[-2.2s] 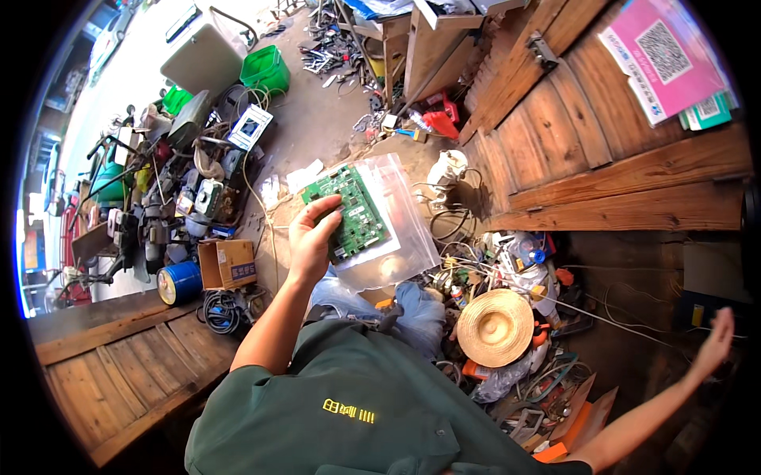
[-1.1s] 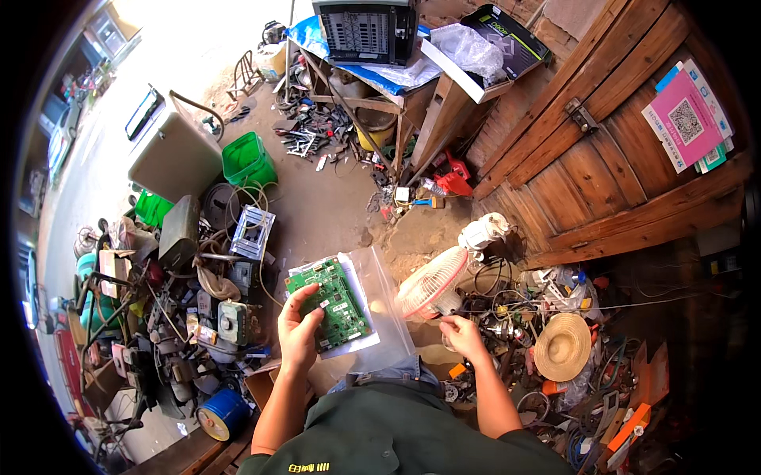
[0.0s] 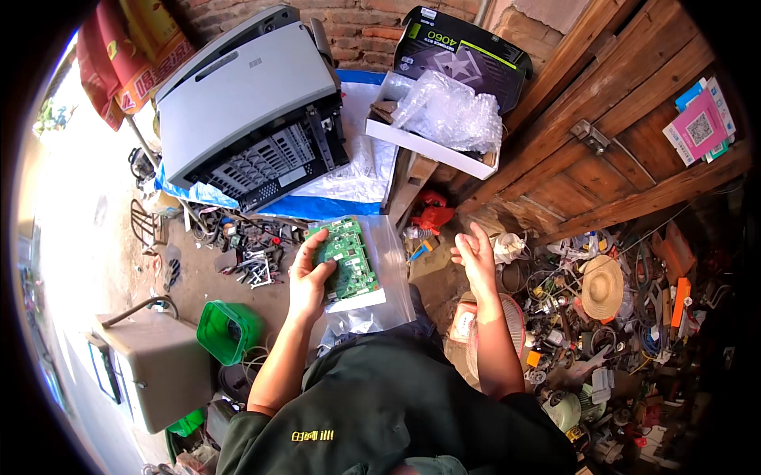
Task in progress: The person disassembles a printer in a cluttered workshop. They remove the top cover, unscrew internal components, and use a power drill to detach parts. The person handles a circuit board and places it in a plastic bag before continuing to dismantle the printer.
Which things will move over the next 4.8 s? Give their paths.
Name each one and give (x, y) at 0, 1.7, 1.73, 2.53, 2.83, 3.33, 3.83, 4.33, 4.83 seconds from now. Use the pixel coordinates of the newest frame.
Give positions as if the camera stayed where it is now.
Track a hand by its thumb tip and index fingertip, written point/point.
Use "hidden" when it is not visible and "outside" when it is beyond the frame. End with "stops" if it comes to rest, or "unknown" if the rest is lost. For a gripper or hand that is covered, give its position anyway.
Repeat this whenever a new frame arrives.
green circuit board with clear plastic bag and paper: (351, 264) (446, 85) (444, 89) hidden hidden hidden hidden hidden hidden
left hand: (333, 266)/(326, 233) (420, 137)/(426, 117) (421, 136)/(427, 116) (319, 348)/(318, 355) (292, 366)/(295, 369) (198, 375)/(204, 342) (187, 356)/(191, 325) (255, 338)/(251, 338) (245, 353)/(250, 357)
right hand: (463, 234)/(475, 220) (457, 86)/(451, 80) (457, 89)/(453, 83) (497, 43)/(497, 46) (308, 220)/(301, 208) (211, 297)/(205, 324) (213, 322)/(223, 343) (236, 276)/(244, 287) (296, 295)/(306, 295)

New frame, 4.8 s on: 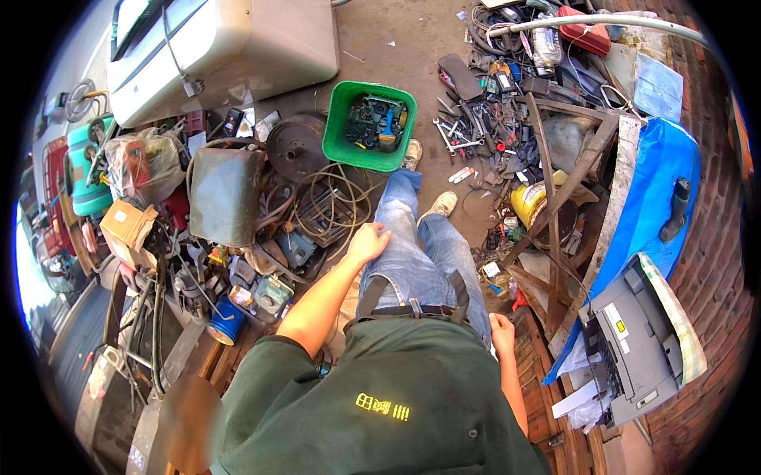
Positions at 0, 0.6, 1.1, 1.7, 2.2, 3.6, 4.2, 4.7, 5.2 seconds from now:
wooden-handled screwdriver: hidden hidden hidden hidden (362, 131) (422, 228) (474, 266) (487, 328) (492, 362)
left hand: (389, 232)/(379, 225) (400, 206)/(395, 203) (378, 138)/(376, 131) (380, 136)/(378, 131) (361, 133)/(353, 129) (413, 247)/(414, 229) (454, 273)/(460, 252) (472, 328)/(476, 310) (486, 356)/(488, 340)
right hand: (491, 312)/(489, 314) (437, 255)/(442, 256) (438, 251)/(442, 249) (433, 250)/(436, 249) (427, 250)/(429, 251) (546, 229)/(541, 231) (506, 290)/(507, 284) (500, 349)/(503, 346) (495, 379)/(499, 374)

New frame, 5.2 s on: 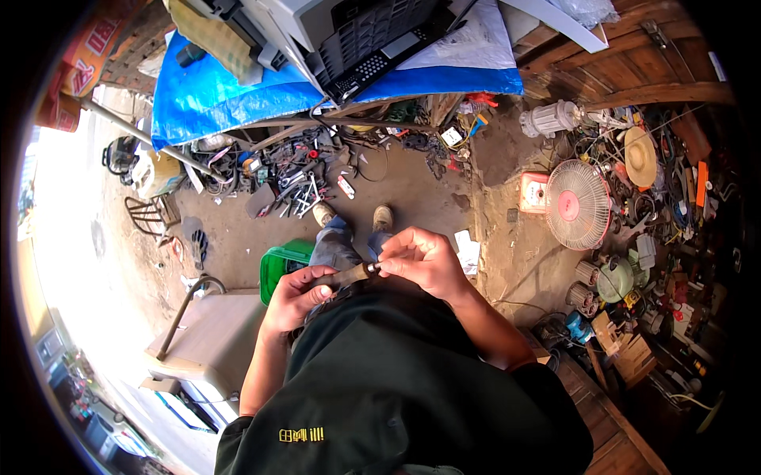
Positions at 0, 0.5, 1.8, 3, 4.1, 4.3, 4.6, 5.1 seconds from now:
grey printer: (357, 38) (357, 38) (357, 38) outside outside outside outside outside
wooden-handled screwdriver: (350, 275) (294, 233) (258, 144) hidden hidden (595, 113) (542, 193) (513, 185)
left hand: (329, 289)/(334, 273) (284, 253)/(280, 230) (232, 161)/(244, 142) unknown
right hand: (386, 263)/(384, 253) (329, 218)/(334, 219) (303, 96)/(283, 111) unknown

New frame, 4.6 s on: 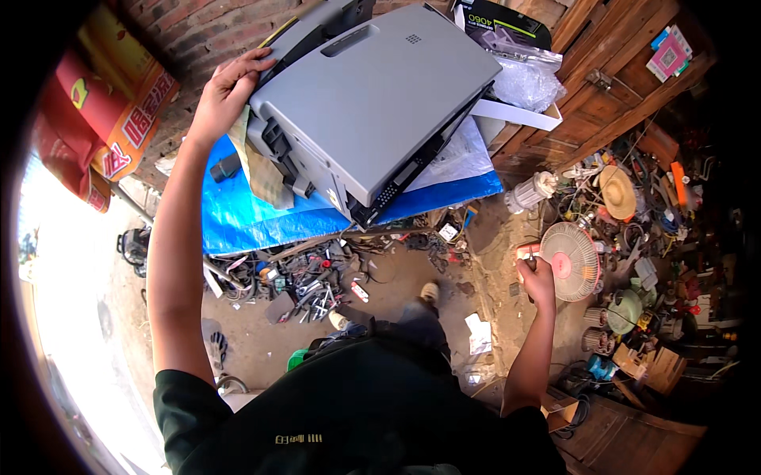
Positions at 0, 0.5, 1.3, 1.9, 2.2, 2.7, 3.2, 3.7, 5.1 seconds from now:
grey printer: (369, 107) (368, 107) (367, 98) (364, 94) (359, 107) (378, 131) (402, 167) (408, 183) (376, 150)
grey hinged printer cover flap: hidden (443, 25) (443, 25) (442, 44) (457, 42) (495, 54) (503, 48) stops
wooden-handled screwdriver: (530, 268) (508, 267) (524, 202) (422, 10) (444, 16) (521, 48) (510, 62) (502, 76) hidden
left hand: (249, 78)/(268, 63) (273, 82)/(272, 61) (332, 59)/(323, 40) (376, 35)/(344, 40) (372, 40)/(342, 50) (399, 51)/(354, 68) (443, 77)/(379, 100) (474, 100)/(405, 103) (425, 73)/(389, 72)
right hand: (519, 262)/(524, 271) (501, 270)/(505, 271) (515, 202)/(516, 208) (422, 10)/(405, 16) (440, 13)/(438, 21) (510, 53)/(500, 43) (506, 67)/(498, 65) (498, 85)/(486, 80) (492, 71)/(479, 73)

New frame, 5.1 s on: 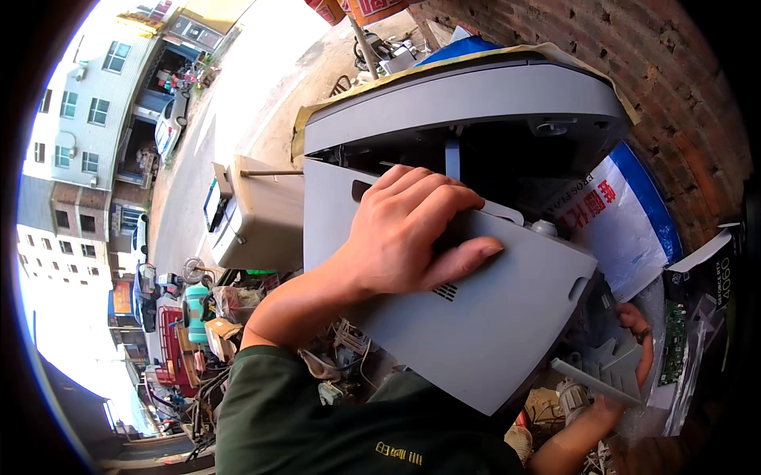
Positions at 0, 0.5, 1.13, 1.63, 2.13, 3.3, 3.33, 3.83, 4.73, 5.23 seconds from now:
grey printer: (458, 226) (497, 212) (488, 224) (488, 224) (488, 224) (488, 224) (488, 224) (490, 230) (511, 207) (508, 224)
wooden-handled screwdriver: hidden (627, 351) (452, 423) (429, 430) (344, 361) (346, 281) (345, 284) (358, 280) (353, 245) (354, 313)
left hand: (492, 249)/(470, 200) (568, 169)/(530, 141) (350, 251)/(369, 188) (367, 280)/(376, 272) (381, 301)/(391, 298) (369, 283)/(380, 290) (368, 281)/(379, 289) (389, 240)/(389, 268) (396, 211)/(388, 234) (357, 208)/(368, 226)
right hand: (632, 338)/(628, 318) (654, 327)/(662, 310) (475, 421)/(479, 416) (443, 426)/(457, 423) (344, 342)/(372, 336) (326, 257)/(365, 238) (326, 259)/(365, 240) (342, 257)/(381, 238) (336, 215)/(364, 213) (345, 302)/(354, 298)

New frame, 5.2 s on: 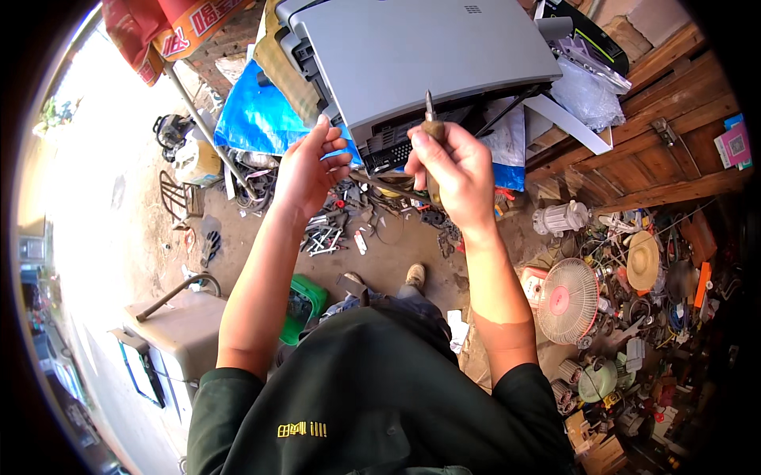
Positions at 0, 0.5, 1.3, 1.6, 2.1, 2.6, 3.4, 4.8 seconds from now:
wooden-handled screwdriver: (433, 145) (387, 266) (308, 300) (304, 301) hidden hidden hidden hidden
left hand: (322, 117)/(338, 135) (372, 296)/(369, 291) (372, 347)/(357, 342) (366, 346)/(360, 346) (352, 334)/(343, 336) (326, 325)/(343, 322) (359, 342)/(353, 337) (321, 307)/(317, 305)
right hand: (419, 135)/(414, 144) (381, 276)/(383, 266) (305, 305)/(309, 300) (301, 302)/(305, 300) (342, 312)/(349, 308) (317, 299)/(321, 299) (358, 252)/(362, 246) (328, 283)/(332, 282)

